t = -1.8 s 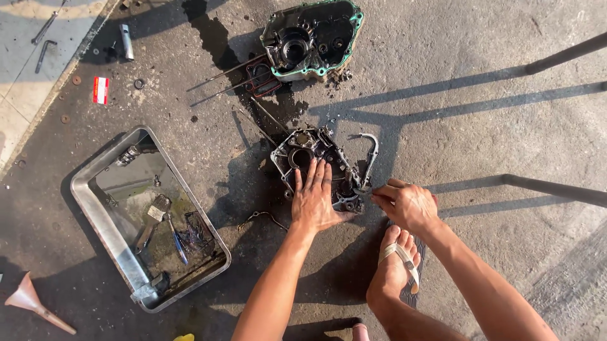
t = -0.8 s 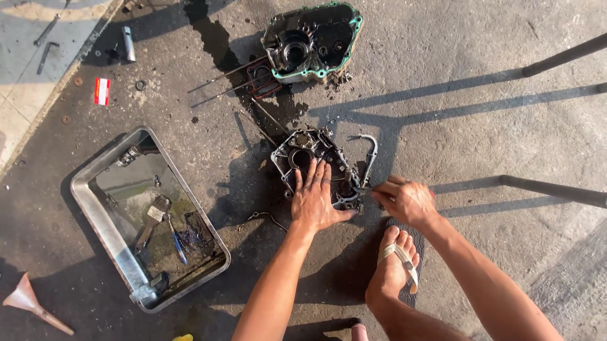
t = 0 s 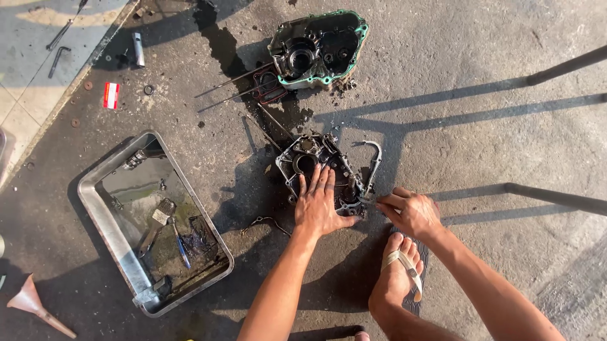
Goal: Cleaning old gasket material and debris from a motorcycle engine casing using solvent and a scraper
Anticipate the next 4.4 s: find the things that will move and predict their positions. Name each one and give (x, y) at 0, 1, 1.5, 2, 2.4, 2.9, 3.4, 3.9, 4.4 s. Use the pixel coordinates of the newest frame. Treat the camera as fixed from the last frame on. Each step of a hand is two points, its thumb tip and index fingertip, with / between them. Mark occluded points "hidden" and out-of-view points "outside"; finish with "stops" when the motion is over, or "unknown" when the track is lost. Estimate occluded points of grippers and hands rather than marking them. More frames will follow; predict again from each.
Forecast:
black engine casing half with long studs: (320, 173) (317, 175) (317, 176) (318, 176) (318, 175) (318, 176) (306, 180) stops
red-handled scraper: (377, 202) (379, 195) (377, 198) (378, 198) (380, 199) (393, 204) (354, 217) (350, 214) (349, 204)
left hand: (358, 216)/(331, 172) (355, 222)/(329, 174) (355, 220)/(328, 175) (356, 220)/(329, 174) (356, 222)/(329, 174) (352, 226)/(328, 177) (335, 237)/(317, 180) (337, 232)/(317, 179) (336, 230)/(319, 178)
right hand: (380, 208)/(381, 205) (378, 198)/(381, 196) (378, 203)/(381, 202) (380, 205)/(384, 203) (380, 205)/(384, 203) (394, 209)/(396, 205) (356, 220)/(358, 214) (355, 221)/(361, 219) (355, 212)/(363, 209)

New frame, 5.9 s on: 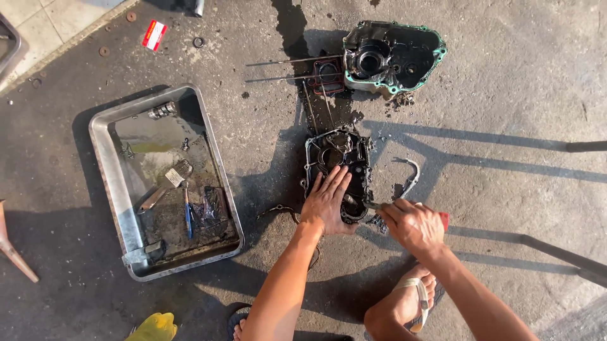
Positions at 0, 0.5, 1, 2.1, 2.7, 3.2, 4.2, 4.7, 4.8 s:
red-handled scraper: (377, 207) (375, 206) (377, 203) (374, 201) (378, 204) (384, 197) (384, 200) (382, 189) (380, 182)
right hand: (383, 213)/(388, 213) (377, 211)/(383, 209) (381, 207)/(386, 208) (379, 208)/(383, 206) (383, 212)/(387, 211) (387, 199)/(395, 198) (389, 201)/(397, 203) (387, 192)/(395, 194) (384, 186)/(391, 187)

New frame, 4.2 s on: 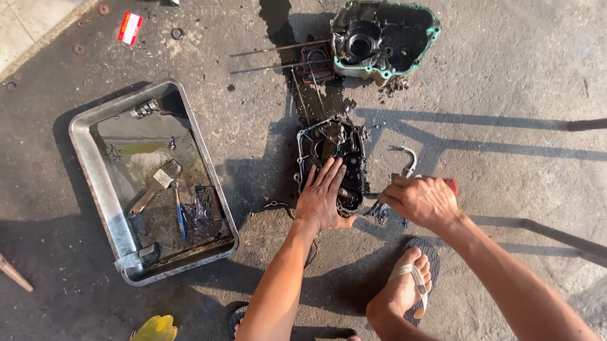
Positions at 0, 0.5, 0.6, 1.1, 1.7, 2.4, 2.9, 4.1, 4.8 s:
red-handled scraper: (378, 196) (376, 185) (374, 178) (376, 167) (376, 191) (374, 184) (373, 176) (373, 177) (371, 165)
right hand: (384, 197)/(392, 199) (381, 188)/(389, 189) (378, 182)/(385, 182) (380, 170)/(386, 169) (383, 193)/(387, 192) (381, 185)/(387, 187) (378, 180)/(385, 181) (377, 178)/(383, 181) (375, 169)/(382, 169)

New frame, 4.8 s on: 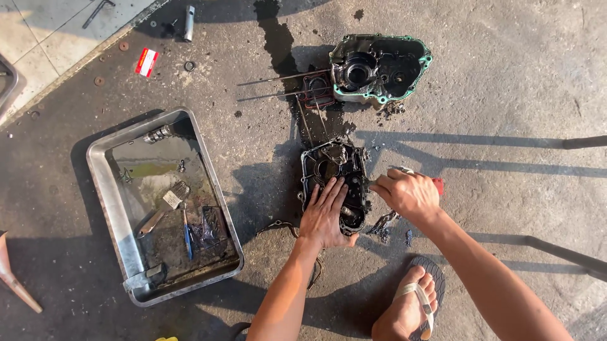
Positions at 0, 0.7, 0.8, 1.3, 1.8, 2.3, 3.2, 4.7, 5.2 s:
red-handled scraper: (371, 184) (376, 197) (370, 193) (369, 192) (369, 186) (369, 182) (369, 180) (369, 177) (372, 170)
right hand: (375, 187)/(382, 187) (384, 202)/(387, 199) (375, 193)/(381, 197) (374, 195)/(381, 199) (374, 185)/(382, 188) (375, 184)/(383, 184) (376, 180)/(384, 182) (374, 176)/(383, 180) (377, 171)/(385, 172)

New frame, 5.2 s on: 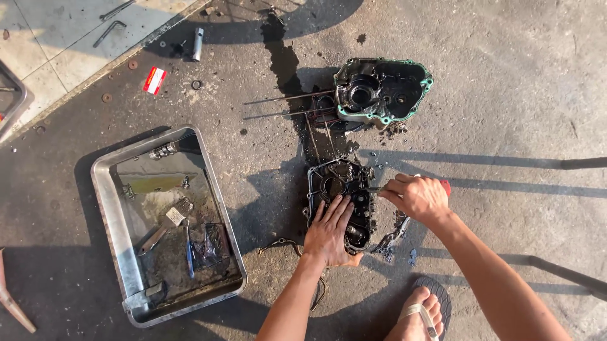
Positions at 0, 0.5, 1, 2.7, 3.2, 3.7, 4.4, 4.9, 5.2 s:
black engine casing half with long studs: (340, 205) (339, 206) (340, 206) (330, 198) (302, 232) (302, 236) (309, 226) stops
red-handled scraper: (377, 190) (374, 199) (374, 192) (421, 230) (386, 249) (353, 236) (350, 235) (354, 235) (353, 229)
left hand: (359, 257)/(351, 206) (360, 259)/(349, 207) (360, 259)/(350, 208) (358, 232)/(348, 217) (311, 280)/(294, 276) (350, 275)/(310, 233) (328, 247)/(317, 227) (345, 268)/(317, 228) (347, 275)/(316, 230)
right hand: (382, 191)/(390, 192) (379, 199)/(387, 202) (379, 193)/(388, 193) (418, 234)/(424, 233) (385, 259)/(388, 248) (356, 244)/(357, 238) (354, 242)/(355, 240) (359, 236)/(360, 235) (357, 236)/(358, 234)

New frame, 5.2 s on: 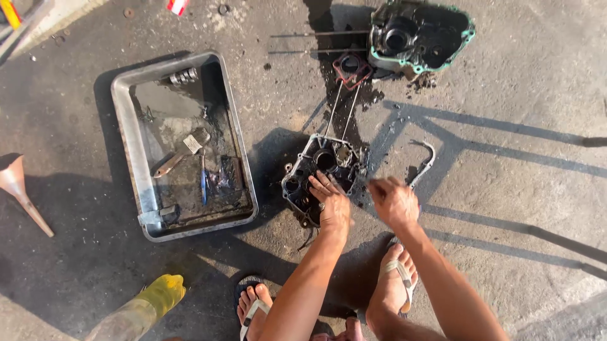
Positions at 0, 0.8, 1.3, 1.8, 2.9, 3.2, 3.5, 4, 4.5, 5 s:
black engine casing half with long studs: (322, 177) (326, 182) (325, 181) (323, 181) (322, 184) (321, 181) (323, 181) (321, 183) (321, 183) (324, 194)
red-handled scraper: (368, 183) (381, 177) (370, 186) (369, 183) (369, 179) (372, 171) (375, 169) (375, 170) (366, 177) (385, 191)
left hand: (352, 226)/(330, 179) (357, 228)/(332, 181) (357, 227)/(331, 180) (355, 226)/(330, 180) (354, 229)/(329, 182) (354, 228)/(329, 181) (353, 228)/(329, 182) (353, 229)/(327, 183) (354, 229)/(327, 183) (341, 246)/(330, 199)
right hand: (371, 190)/(372, 189) (384, 180)/(387, 179) (374, 186)/(375, 187) (373, 187)/(374, 185) (374, 184)/(375, 184) (377, 178)/(377, 178) (379, 177)/(380, 179) (379, 177)/(379, 178) (371, 182)/(372, 184) (393, 194)/(393, 193)

